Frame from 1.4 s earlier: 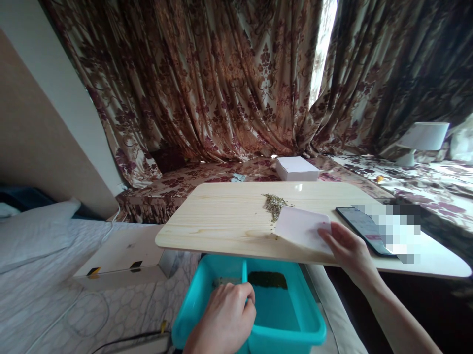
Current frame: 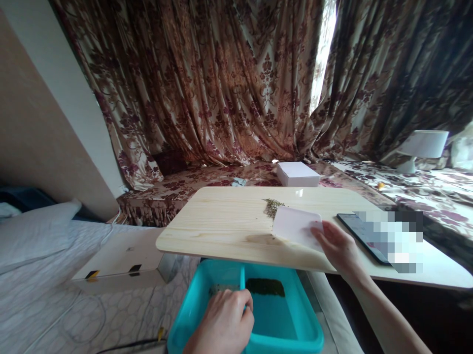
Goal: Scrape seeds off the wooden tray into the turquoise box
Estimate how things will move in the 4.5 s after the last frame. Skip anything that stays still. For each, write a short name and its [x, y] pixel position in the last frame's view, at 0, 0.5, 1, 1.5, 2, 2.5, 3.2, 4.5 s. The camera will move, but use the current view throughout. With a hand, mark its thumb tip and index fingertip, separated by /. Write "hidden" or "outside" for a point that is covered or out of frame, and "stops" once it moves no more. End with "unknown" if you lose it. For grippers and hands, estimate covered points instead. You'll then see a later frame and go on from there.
white plastic scraper card: [298, 227] [297, 230] [295, 245] [300, 224] [290, 227] [287, 229] [284, 236] [315, 231]
turquoise two-compartment box: [244, 308] [243, 308] [242, 307] [242, 307] [242, 307] [240, 306] [232, 303] [270, 313]
left hand: [242, 307]/[252, 314] [240, 307]/[250, 314] [240, 306]/[250, 313] [240, 306]/[250, 313] [239, 306]/[250, 314] [237, 305]/[247, 312] [229, 300]/[239, 306] [267, 306]/[274, 319]
right hand: [309, 227]/[310, 225] [310, 231]/[310, 228] [311, 243]/[308, 240] [312, 225]/[314, 223] [302, 228]/[303, 225] [298, 228]/[299, 227] [298, 238]/[296, 236] [330, 231]/[330, 231]

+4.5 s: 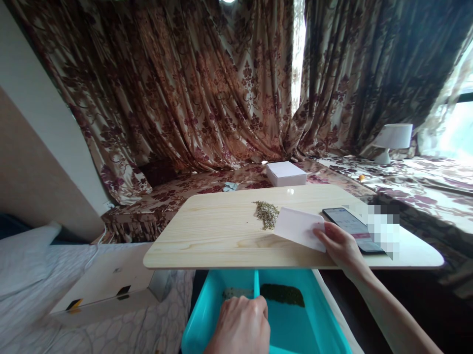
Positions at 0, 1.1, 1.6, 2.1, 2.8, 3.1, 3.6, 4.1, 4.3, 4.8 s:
white plastic scraper card: [300, 229] [295, 235] [287, 228] [281, 234] [283, 236] [270, 252] [307, 221] [301, 222] [305, 220] [306, 224]
turquoise two-compartment box: [261, 319] [284, 316] [235, 311] [240, 313] [281, 319] [279, 320] [245, 319] [247, 316] [247, 311] [251, 310]
left hand: [258, 312]/[266, 324] [284, 325]/[288, 328] [234, 302]/[241, 313] [237, 303]/[245, 315] [286, 329]/[286, 325] [280, 325]/[282, 326] [243, 314]/[251, 323] [246, 315]/[254, 322] [246, 312]/[254, 319] [247, 317]/[257, 321]
right hand: [313, 228]/[313, 227] [307, 237]/[309, 233] [299, 227]/[300, 227] [292, 233]/[294, 234] [294, 235]/[297, 234] [285, 249]/[284, 246] [320, 220]/[320, 217] [314, 221]/[312, 218] [319, 220]/[317, 216] [322, 221]/[320, 217]

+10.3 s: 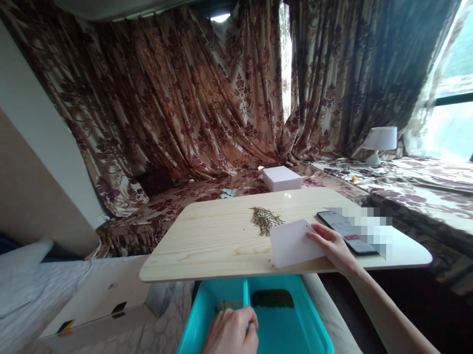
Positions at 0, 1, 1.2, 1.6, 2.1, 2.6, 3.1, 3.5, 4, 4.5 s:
white plastic scraper card: [295, 243] [302, 224] [299, 226] [298, 227] [294, 228] stops
right hand: [305, 232]/[300, 228] [314, 221]/[312, 218] [313, 224]/[312, 218] [309, 225]/[309, 219] [307, 226]/[306, 220] stops

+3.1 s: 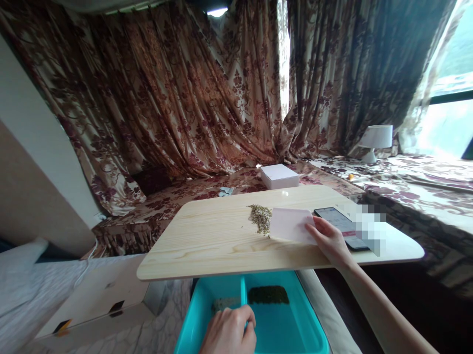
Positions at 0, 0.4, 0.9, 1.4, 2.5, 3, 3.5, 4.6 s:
white plastic scraper card: [292, 225] [292, 226] [291, 226] [290, 227] [294, 227] [299, 230] [298, 239] [302, 237]
right hand: [304, 223]/[305, 217] [305, 223]/[304, 217] [304, 223]/[303, 218] [303, 223]/[303, 219] [307, 222]/[306, 218] [315, 228]/[314, 222] [313, 240]/[312, 233] [316, 241]/[317, 234]

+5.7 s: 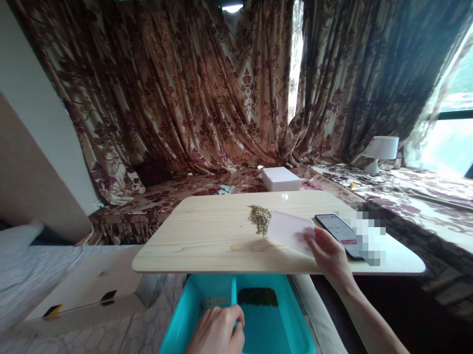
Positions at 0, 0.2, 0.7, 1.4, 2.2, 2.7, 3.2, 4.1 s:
white plastic scraper card: [291, 232] [292, 232] [288, 232] [289, 231] [285, 232] [283, 234] [284, 235] [296, 250]
right hand: [303, 232]/[305, 228] [304, 232]/[305, 228] [300, 231]/[302, 228] [301, 232]/[303, 228] [296, 232]/[298, 228] [295, 234]/[295, 229] [296, 236]/[296, 231] [311, 249]/[311, 243]

